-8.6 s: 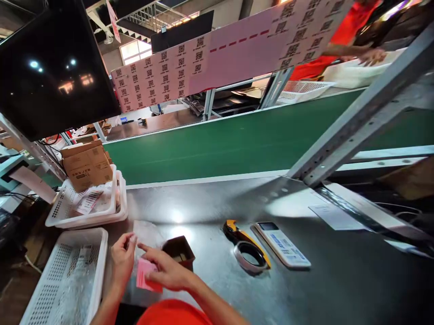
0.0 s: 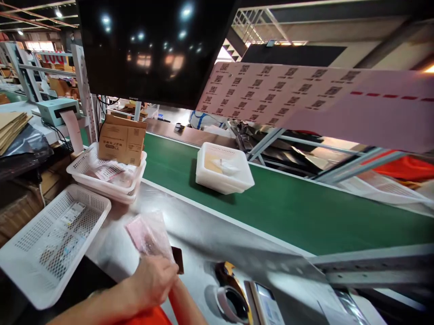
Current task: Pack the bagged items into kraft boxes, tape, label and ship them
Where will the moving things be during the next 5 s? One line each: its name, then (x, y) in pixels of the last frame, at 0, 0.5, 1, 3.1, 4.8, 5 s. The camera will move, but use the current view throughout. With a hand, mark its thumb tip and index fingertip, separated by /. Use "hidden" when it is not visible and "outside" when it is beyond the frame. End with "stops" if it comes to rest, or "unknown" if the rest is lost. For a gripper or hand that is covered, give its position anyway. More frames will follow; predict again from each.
bubble bag with pink item: (151, 237) (152, 251) (154, 268) hidden hidden hidden
small kraft box: (177, 260) (177, 260) hidden (157, 250) (162, 282) (159, 279)
yellow tape dispenser: (232, 293) (232, 293) (232, 293) (232, 293) hidden (183, 283)
left hand: (176, 276)/(179, 277) (135, 240)/(135, 237) (146, 261)/(143, 241) (154, 248)/(155, 245) (148, 280)/(160, 270) (149, 279)/(160, 270)

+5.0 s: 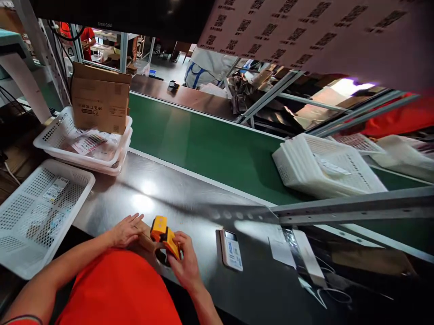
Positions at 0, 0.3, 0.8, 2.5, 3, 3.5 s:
small kraft box: (144, 237) (131, 231) hidden (146, 239) (147, 233) (138, 226)
yellow tape dispenser: (165, 239) (146, 237) (147, 237) (174, 266) (167, 255) (204, 257)
left hand: (136, 238)/(146, 230) (130, 225)/(136, 221) (137, 222)/(140, 233) (143, 209)/(136, 218) (141, 204)/(134, 214) (128, 212)/(129, 225)
right hand: (170, 252)/(170, 241) (160, 248)/(153, 238) (160, 253)/(149, 237) (181, 282)/(171, 259) (167, 269)/(160, 248) (213, 258)/(210, 252)

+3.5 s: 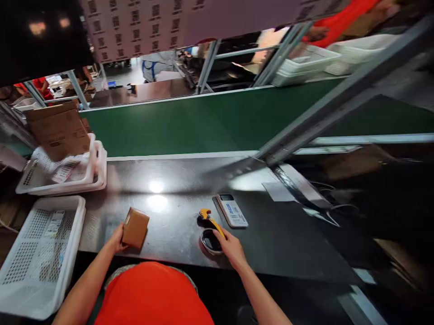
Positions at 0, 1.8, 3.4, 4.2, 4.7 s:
small kraft box: (136, 228) (145, 210) stops
white shipping label: hidden (82, 215) (135, 242) (130, 238) (150, 212)
left hand: (127, 220)/(132, 231) (81, 227)/(85, 219) (130, 225)/(134, 228) (133, 231)/(130, 235) unknown
right hand: (216, 230)/(216, 226) (124, 215)/(123, 222) (133, 225)/(133, 228) (135, 244)/(134, 245) (157, 201)/(162, 198)

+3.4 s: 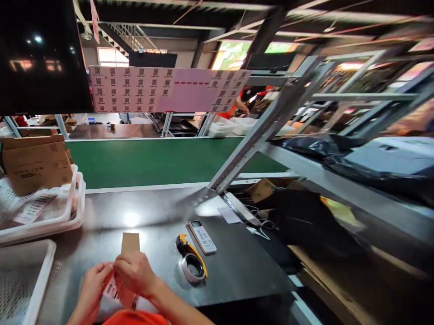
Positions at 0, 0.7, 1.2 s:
white shipping label: (119, 289) (113, 285) (131, 248)
left hand: (115, 265)/(117, 271) (115, 275)/(111, 281) unknown
right hand: (115, 266)/(116, 270) (121, 290)/(120, 292) (138, 234)/(142, 230)

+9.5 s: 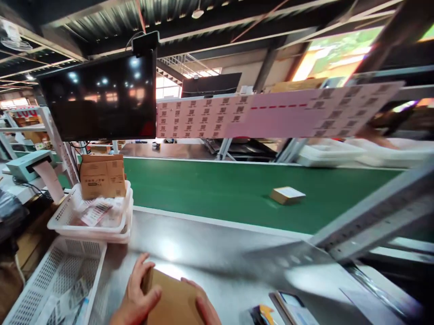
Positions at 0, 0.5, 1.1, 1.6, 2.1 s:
yellow tape dispenser: (266, 316) (266, 316) (266, 316) outside (163, 307)
small kraft box: (173, 300) (163, 313) (162, 294) (163, 319) (151, 322)

